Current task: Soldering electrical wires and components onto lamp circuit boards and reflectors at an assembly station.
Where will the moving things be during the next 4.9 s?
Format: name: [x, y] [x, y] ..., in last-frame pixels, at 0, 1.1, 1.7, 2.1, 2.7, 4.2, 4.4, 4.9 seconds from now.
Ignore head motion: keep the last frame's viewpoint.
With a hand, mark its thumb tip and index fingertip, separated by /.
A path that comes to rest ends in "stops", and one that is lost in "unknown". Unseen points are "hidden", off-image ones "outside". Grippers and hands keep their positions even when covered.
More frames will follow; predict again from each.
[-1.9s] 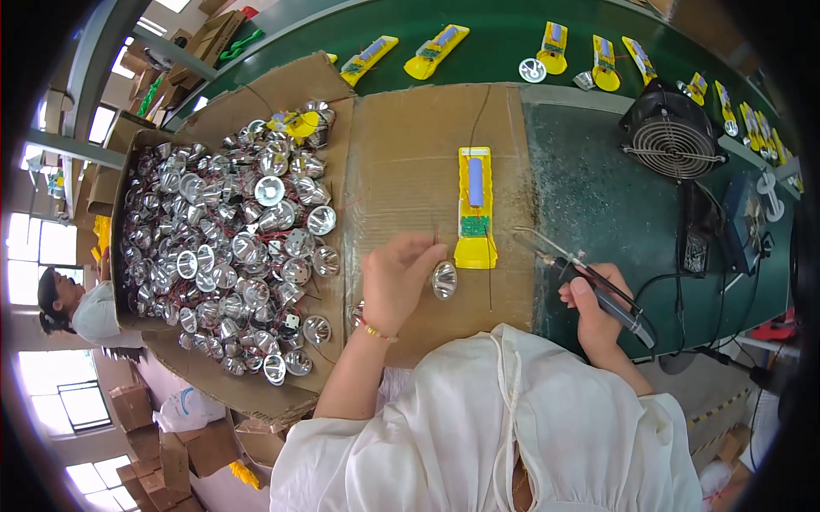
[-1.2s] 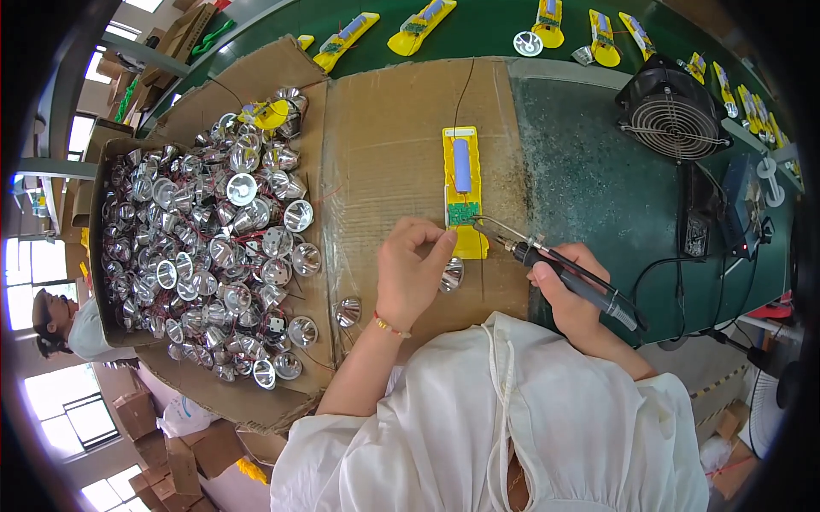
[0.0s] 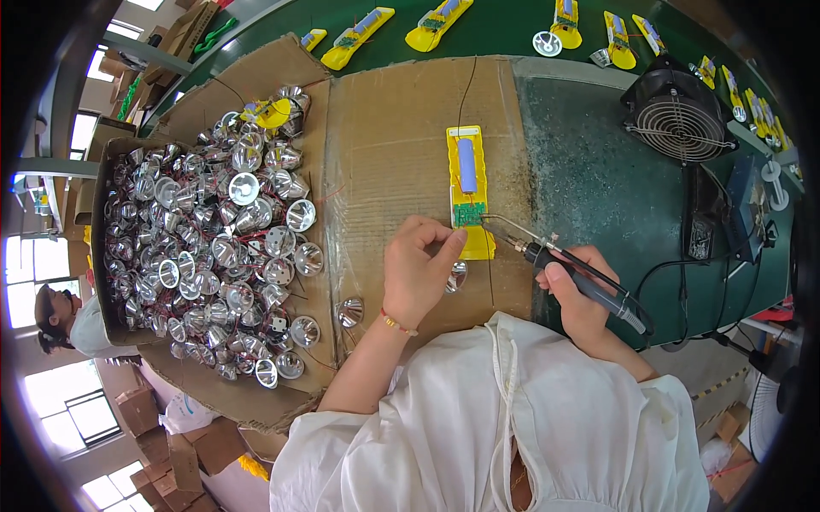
soldering iron: [583, 282] [576, 273] [601, 265] [616, 264] [616, 256] [573, 288] [569, 292] [579, 287]
yellow lamp housing with circuit board: [469, 192] [469, 192] [470, 190] [526, 61] [573, 10] stops
yellow lamp housing with circuit board: [438, 22] [438, 22] [438, 22] [438, 22] [453, 142] [456, 208] stops
silver reflector cup with wires: [455, 275] [452, 275] [462, 271] [538, 116] [571, 40] stops
silver reflector cup with wires: [350, 311] [350, 311] [350, 311] hidden hidden [445, 304] stops
left hand: [460, 233]/[453, 237] [460, 236]/[456, 237] [451, 228]/[448, 229] [489, 92]/[481, 94] [469, 195]/[448, 165] [451, 250]/[447, 252] stops
right hand: [552, 262]/[555, 258] [540, 255]/[544, 250] [580, 244]/[582, 239] [585, 238]/[587, 236] [591, 236]/[591, 234] [538, 276]/[545, 267] [536, 279]/[541, 272] [547, 271]/[550, 267]

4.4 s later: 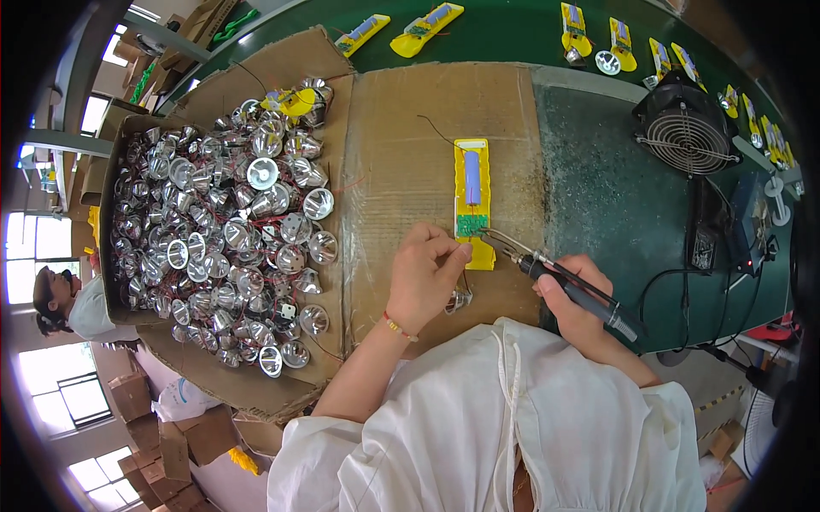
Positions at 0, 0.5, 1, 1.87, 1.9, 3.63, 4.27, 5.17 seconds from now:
soldering iron: [577, 292] [586, 287] [579, 282] [615, 274] [619, 274] [627, 264] [587, 257] [609, 265]
silver reflector cup with wires: [456, 298] [455, 299] [455, 295] [533, 65] stops
left hand: [465, 247]/[462, 252] [463, 246]/[458, 253] [464, 241]/[457, 248] [450, 235]/[445, 245] [446, 232]/[442, 242] [422, 194]/[420, 201] [472, 216]/[467, 214] [446, 223]/[433, 213]
right hand: [545, 279]/[550, 272] [557, 271]/[559, 267] [541, 265]/[546, 262] [583, 250]/[585, 245] [590, 247]/[591, 243] [607, 242]/[607, 237] [549, 238]/[554, 233] [581, 242]/[580, 238]

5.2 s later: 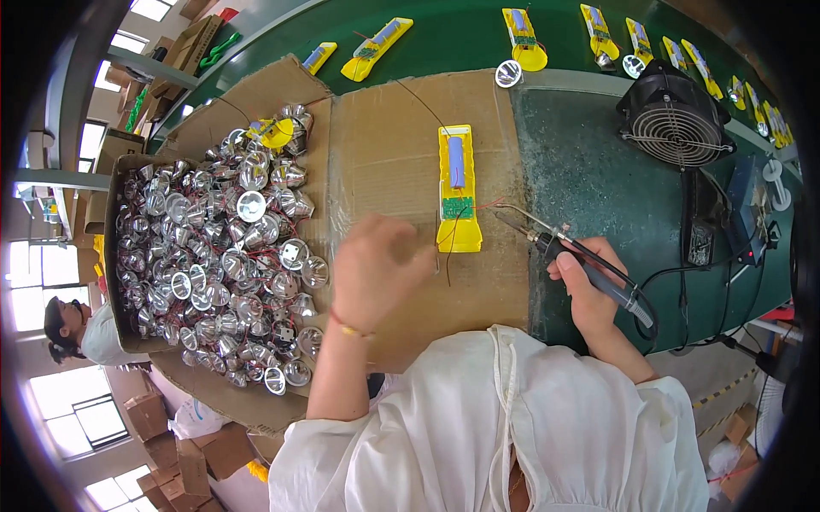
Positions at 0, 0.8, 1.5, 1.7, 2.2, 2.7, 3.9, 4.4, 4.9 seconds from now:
soldering iron: [594, 274] [568, 260] [588, 262] [598, 269] [607, 270] [608, 271] [585, 280] [564, 272] [578, 274]
yellow lamp housing with circuit board: [457, 188] [457, 188] [457, 188] [453, 186] [473, 92] [491, 31] stops
yellow lamp housing with circuit board: [377, 49] [377, 49] [377, 49] [377, 49] [377, 49] [410, 68] [448, 193] stops
silver reflector cup with wires: hidden [428, 272] [428, 270] [431, 269] [473, 160] [454, 59] stops
left hand: [427, 243]/[414, 234] [443, 217]/[438, 226] [447, 218]/[441, 231] [444, 217]/[438, 231] [451, 126]/[445, 140] [409, 100]/[396, 99] [393, 219]/[389, 218] [446, 232]/[444, 232] [448, 229]/[443, 232]
right hand: [564, 253]/[564, 248] [526, 244]/[530, 239] [549, 240]/[553, 234] [566, 246]/[571, 240] [576, 245]/[578, 243] [574, 245]/[578, 242] [547, 260]/[553, 254] [524, 256]/[532, 250] [542, 256]/[547, 250]

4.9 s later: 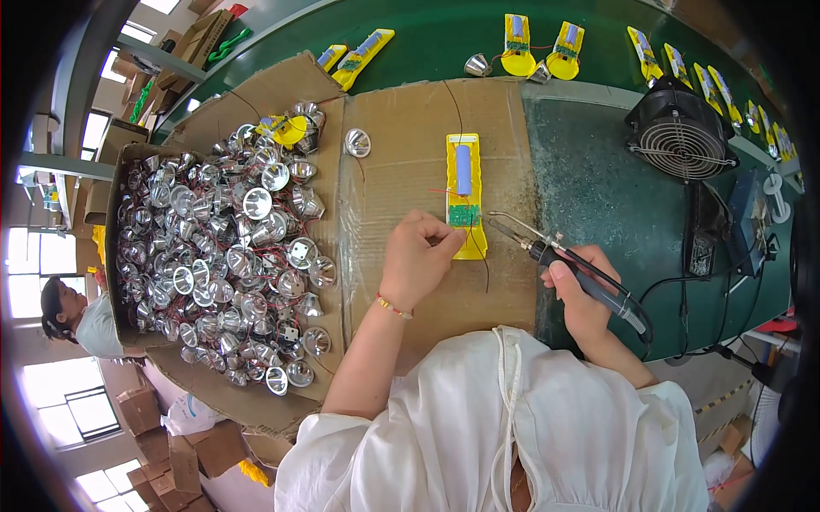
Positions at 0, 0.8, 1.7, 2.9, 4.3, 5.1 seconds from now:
soldering iron: [587, 282] [592, 286] [571, 263] [614, 277] [625, 241] [587, 282]
yellow lamp housing with circuit board: [363, 58] [363, 58] [363, 58] [392, 43] [446, 179] [446, 179]
silver reflector cup with wires: hidden [425, 261] hidden [464, 69] stops
left hand: [460, 232]/[454, 236] [415, 227]/[413, 230] [462, 234]/[459, 236] [387, 73]/[359, 51] [425, 206]/[418, 205] [438, 226]/[435, 226]
right hand: [553, 263]/[558, 257] [556, 264]/[560, 260] [535, 247]/[539, 244] [581, 250]/[584, 250] [599, 218]/[596, 222] [554, 265]/[560, 258]

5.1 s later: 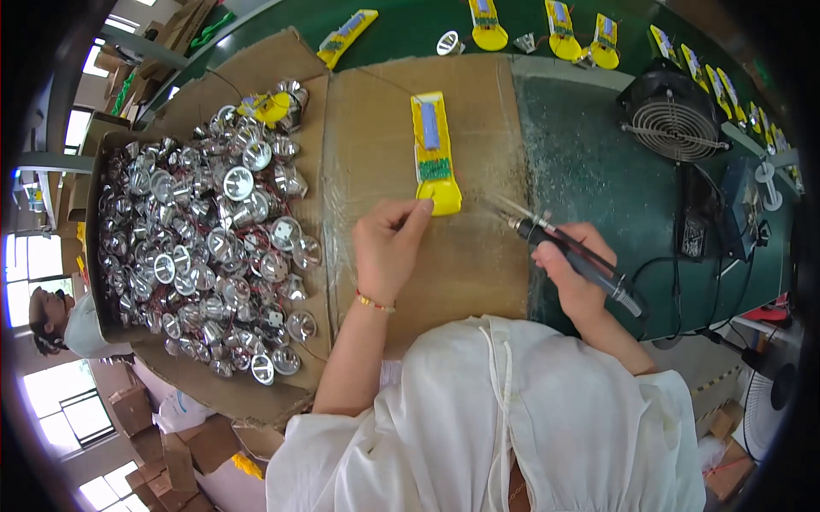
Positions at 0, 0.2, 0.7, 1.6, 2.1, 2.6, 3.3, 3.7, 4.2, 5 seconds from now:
soldering iron: [579, 261] [576, 249] [552, 232] [589, 250] [587, 248] [561, 230] [550, 208] [577, 219] [617, 249] [612, 243]
yellow lamp housing with circuit board: [434, 154] [434, 154] [434, 154] [434, 154] [434, 154] [434, 154] [434, 154] [434, 154] [432, 147] [481, 16]
yellow lamp housing with circuit board: [346, 37] [346, 37] [346, 37] [346, 37] [346, 37] [346, 37] [346, 37] [346, 37] [346, 37] [408, 75]
silver reflector cup with wires: hidden hidden hidden hidden hidden hidden hidden hidden [417, 218] [448, 41]
left hand: [424, 206]/[420, 206] [426, 200]/[421, 198] [430, 194]/[425, 199] [426, 190]/[419, 196] [414, 190]/[409, 186] [424, 191]/[420, 187] [428, 193]/[425, 193] [428, 196]/[423, 195] [416, 192]/[409, 192] [424, 117]/[393, 123]
right hand: [545, 243]/[551, 236] [535, 229]/[541, 221] [512, 215]/[518, 209] [555, 227]/[560, 222] [549, 227]/[552, 220] [520, 212]/[526, 206] [511, 194]/[516, 193] [544, 200]/[545, 195] [585, 225]/[585, 224] [583, 220]/[584, 219]

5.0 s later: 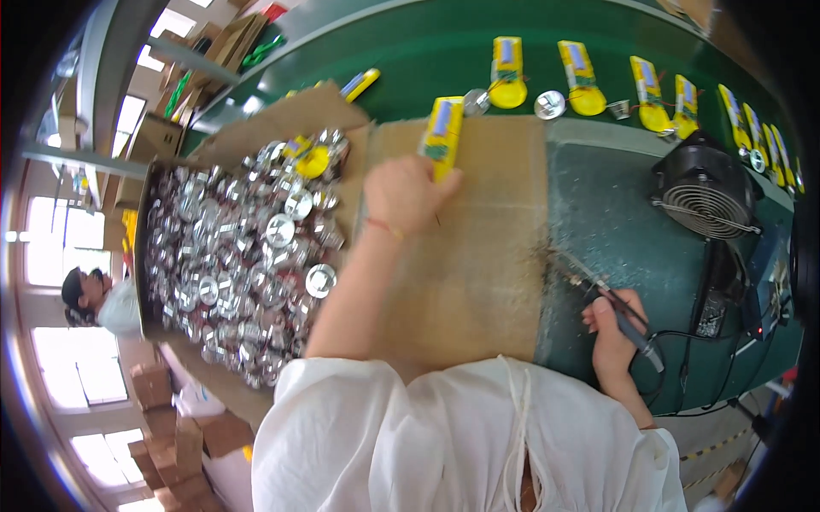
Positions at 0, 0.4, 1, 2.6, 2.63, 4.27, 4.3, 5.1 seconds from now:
soldering iron: [624, 323] [626, 327] [615, 342] [570, 327] [572, 328] [567, 338] [567, 338] [598, 339]
yellow lamp housing with circuit board: [441, 138] [466, 251] stops
silver reflector cup with wires: [320, 280] [320, 280] [417, 308] hidden hidden hidden hidden hidden
left hand: [456, 179]/[427, 181] [352, 228]/[323, 233] [410, 292]/[398, 290] [458, 278]/[453, 283] [458, 278]/[453, 283] [461, 287]/[458, 287] stops
right hand: [599, 297]/[601, 295] [605, 297]/[606, 294] [592, 314]/[593, 312] [534, 306]/[539, 302] [537, 307]/[541, 302] [535, 318]/[542, 314] [535, 318]/[542, 314] [574, 313]/[576, 309]

